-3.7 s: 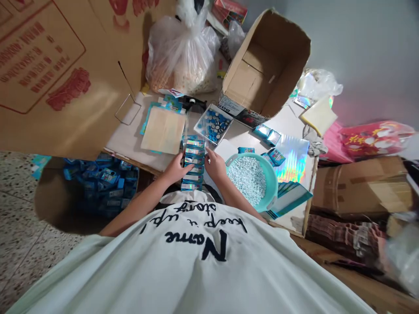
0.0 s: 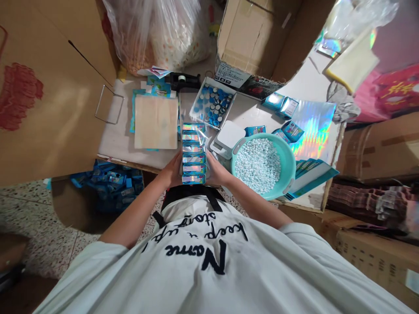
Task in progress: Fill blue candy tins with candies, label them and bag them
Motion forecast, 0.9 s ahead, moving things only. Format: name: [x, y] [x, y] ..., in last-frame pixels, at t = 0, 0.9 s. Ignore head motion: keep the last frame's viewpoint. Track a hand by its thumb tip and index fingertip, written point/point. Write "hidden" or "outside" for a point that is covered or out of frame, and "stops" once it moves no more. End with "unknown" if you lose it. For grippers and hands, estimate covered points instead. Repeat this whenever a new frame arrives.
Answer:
tray of blue candy tins in clear bag: [194, 154] [191, 140]
left hand: [190, 181]/[186, 152] [184, 171]/[180, 157]
right hand: [199, 183]/[203, 149] [198, 171]/[197, 163]

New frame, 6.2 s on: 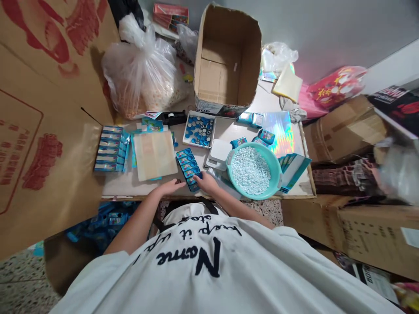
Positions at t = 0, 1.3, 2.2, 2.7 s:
open tray of blue candy tins: [189, 169] [186, 171] [185, 165] [183, 163]
right hand: [193, 178]/[196, 177] [191, 183]/[192, 167] [186, 174]/[188, 164] [199, 173]/[195, 168]

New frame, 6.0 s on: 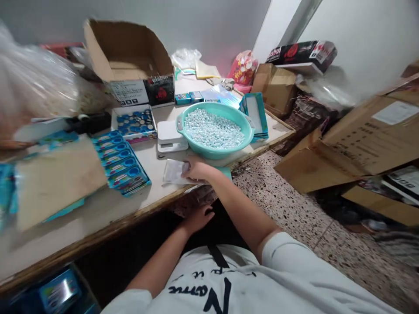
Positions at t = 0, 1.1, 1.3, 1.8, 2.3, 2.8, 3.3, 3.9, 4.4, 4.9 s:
slotted holographic card insert: [178, 172] [159, 191] [170, 171] [170, 184] [170, 187] [169, 188] [166, 189] [161, 187] [160, 186] [158, 181]
right hand: [183, 176]/[182, 165] [183, 175]/[173, 175] [195, 170]/[189, 174] [209, 186]/[204, 191] [204, 186]/[204, 190] [203, 184]/[204, 187] [198, 173]/[199, 177] [187, 163]/[185, 164] [193, 175]/[190, 176] [185, 184]/[182, 181]

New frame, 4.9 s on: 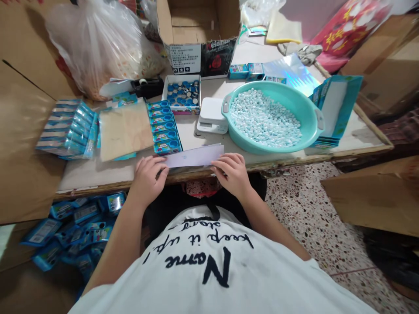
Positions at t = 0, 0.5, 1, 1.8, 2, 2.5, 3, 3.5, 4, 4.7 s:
slotted holographic card insert: [191, 157] [189, 164] [196, 170] [191, 165] [189, 164] [189, 165] [191, 163] [192, 162] [190, 160] [193, 158]
left hand: [167, 169]/[169, 170] [171, 184]/[172, 183] [179, 196]/[183, 191] [178, 181]/[176, 187] [177, 177]/[175, 181] [178, 186]/[176, 187] [178, 181]/[179, 180] [178, 176]/[177, 177] [178, 174]/[178, 173] [194, 169]/[193, 172]
right hand: [214, 168]/[212, 164] [211, 178]/[211, 182] [220, 187]/[216, 187] [209, 176]/[209, 182] [208, 168]/[205, 172] [207, 173]/[208, 177] [208, 170]/[208, 174] [207, 169]/[207, 167] [207, 170]/[207, 164] [211, 170]/[211, 170]

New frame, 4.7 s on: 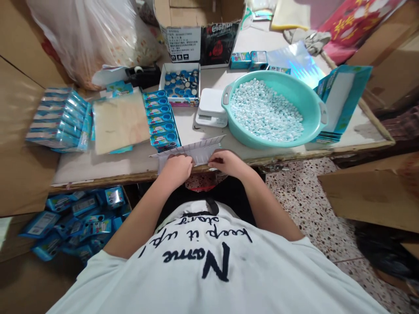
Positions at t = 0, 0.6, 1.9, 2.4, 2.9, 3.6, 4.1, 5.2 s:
slotted holographic card insert: [191, 152] [188, 155] [181, 160] stops
left hand: [192, 163]/[191, 166] [188, 162]/[187, 165] [177, 169]/[180, 168] [200, 168]/[197, 171] [199, 169]/[195, 167] [199, 170]/[194, 168] [188, 176]/[190, 174] [182, 172]/[184, 170]
right hand: [209, 164]/[209, 165] [214, 162]/[211, 161] [211, 169]/[208, 173] [210, 166]/[210, 168] [210, 169]/[206, 168] [210, 169]/[205, 169] [209, 168]/[205, 169] [193, 168]/[192, 170]

